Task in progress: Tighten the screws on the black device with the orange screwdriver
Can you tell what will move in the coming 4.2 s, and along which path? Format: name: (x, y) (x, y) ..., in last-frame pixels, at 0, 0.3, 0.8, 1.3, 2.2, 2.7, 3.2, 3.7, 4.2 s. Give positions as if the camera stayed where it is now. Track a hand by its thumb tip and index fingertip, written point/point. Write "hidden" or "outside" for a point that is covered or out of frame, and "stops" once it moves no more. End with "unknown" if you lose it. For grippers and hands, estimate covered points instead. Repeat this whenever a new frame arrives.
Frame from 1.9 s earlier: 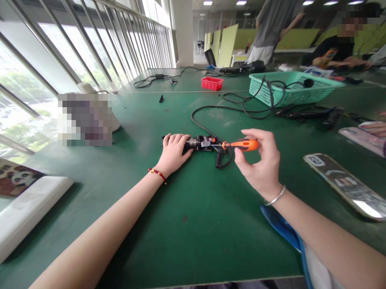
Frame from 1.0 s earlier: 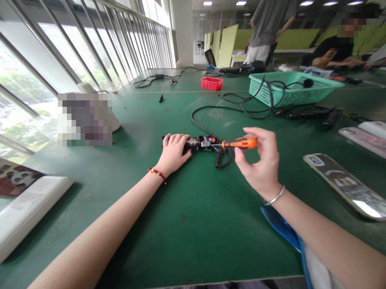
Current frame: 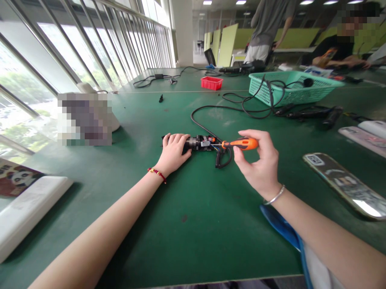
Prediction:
orange screwdriver: (236, 144) (236, 145) (236, 146) (236, 152) (236, 148) (235, 145) (235, 154) (235, 152) (237, 142)
right hand: (234, 149)/(239, 136) (234, 149)/(241, 133) (233, 150)/(237, 139) (232, 149)/(237, 143) (235, 150)/(238, 139) (234, 152)/(238, 136) (231, 152)/(233, 146) (231, 152)/(234, 144) (236, 149)/(243, 130)

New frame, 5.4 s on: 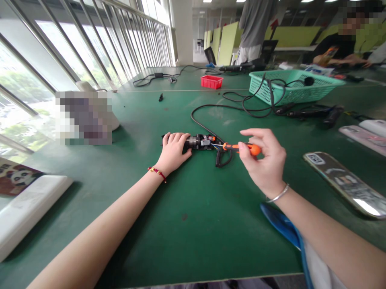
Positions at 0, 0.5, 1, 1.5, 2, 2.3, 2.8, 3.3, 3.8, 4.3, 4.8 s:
right hand: (239, 146)/(241, 137) (239, 148)/(246, 130) (238, 147)/(241, 137) (235, 148)/(236, 144) (237, 148)/(241, 135) (235, 148)/(236, 144) (236, 149)/(239, 137) (238, 148)/(242, 133) (235, 150)/(237, 139) stops

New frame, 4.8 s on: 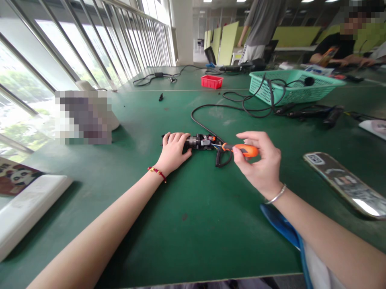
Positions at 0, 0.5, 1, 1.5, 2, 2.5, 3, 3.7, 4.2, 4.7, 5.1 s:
right hand: (235, 149)/(236, 141) (237, 149)/(241, 133) (237, 149)/(242, 133) (236, 148)/(239, 137) (234, 148)/(236, 147) (235, 149)/(237, 140) (236, 148)/(239, 136) (233, 150)/(235, 144) (235, 151)/(237, 138) (234, 150)/(239, 135) (231, 155)/(230, 141)

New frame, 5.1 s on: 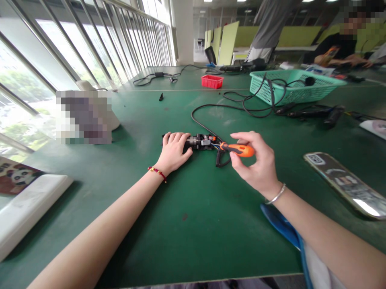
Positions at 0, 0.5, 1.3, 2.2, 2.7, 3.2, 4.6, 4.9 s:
orange screwdriver: (234, 149) (213, 175) (202, 175) (228, 137) (224, 140) (233, 138) (225, 145) (225, 145)
black corded device: (192, 142) (180, 142) (117, 129) (176, 136) (200, 151) (208, 141) (202, 144) (202, 145)
left hand: (191, 148)/(191, 137) (182, 148)/(175, 143) (126, 132)/(111, 128) (177, 140)/(173, 133) (155, 131)/(157, 129) (144, 138)/(149, 136) (195, 153)/(195, 156) (197, 157)/(199, 159)
right hand: (232, 155)/(230, 141) (211, 183)/(207, 178) (206, 185)/(200, 180) (227, 153)/(221, 142) (222, 157)/(220, 147) (225, 153)/(228, 144) (224, 158)/(218, 147) (222, 157)/(219, 149)

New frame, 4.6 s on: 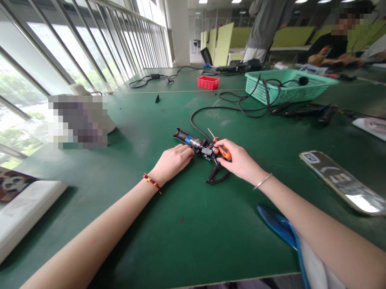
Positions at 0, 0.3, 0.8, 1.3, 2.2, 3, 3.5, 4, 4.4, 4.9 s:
orange screwdriver: (220, 146) (220, 147) (218, 150) (218, 151) (217, 150) (216, 150) (216, 149) (217, 150) (226, 142) (235, 151)
black corded device: (198, 146) (198, 147) (197, 144) (196, 146) (195, 144) (195, 144) (195, 144) (195, 144) (195, 145) (189, 145)
left hand: (191, 155)/(191, 158) (193, 159)/(195, 161) (195, 147)/(199, 147) (196, 148)/(199, 146) (192, 159)/(195, 157) (202, 152)/(205, 151) (202, 152)/(204, 151) (203, 155)/(205, 153) (190, 146)/(193, 134) (194, 153)/(187, 141)
right hand: (219, 159)/(214, 149) (218, 158)/(215, 150) (214, 159)/(211, 152) (213, 159)/(211, 152) (212, 157)/(210, 151) (212, 157)/(210, 150) (212, 158)/(210, 151) (213, 158)/(210, 150) (223, 148)/(224, 139) (232, 149)/(233, 149)

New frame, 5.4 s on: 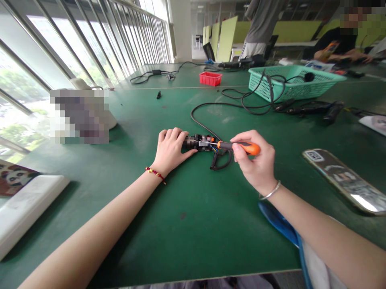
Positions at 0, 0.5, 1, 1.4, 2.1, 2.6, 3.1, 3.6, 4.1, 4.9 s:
orange screwdriver: (235, 147) (234, 143) (233, 144) (231, 144) (231, 152) (230, 149) (229, 148) (230, 155) (229, 149) (229, 154)
right hand: (232, 145)/(233, 146) (233, 149)/(239, 133) (232, 152)/(238, 133) (230, 152)/(237, 133) (225, 152)/(230, 145) (226, 155)/(232, 138) (226, 155)/(229, 142) (224, 156)/(226, 147) (226, 156)/(231, 141) (223, 156)/(226, 146)

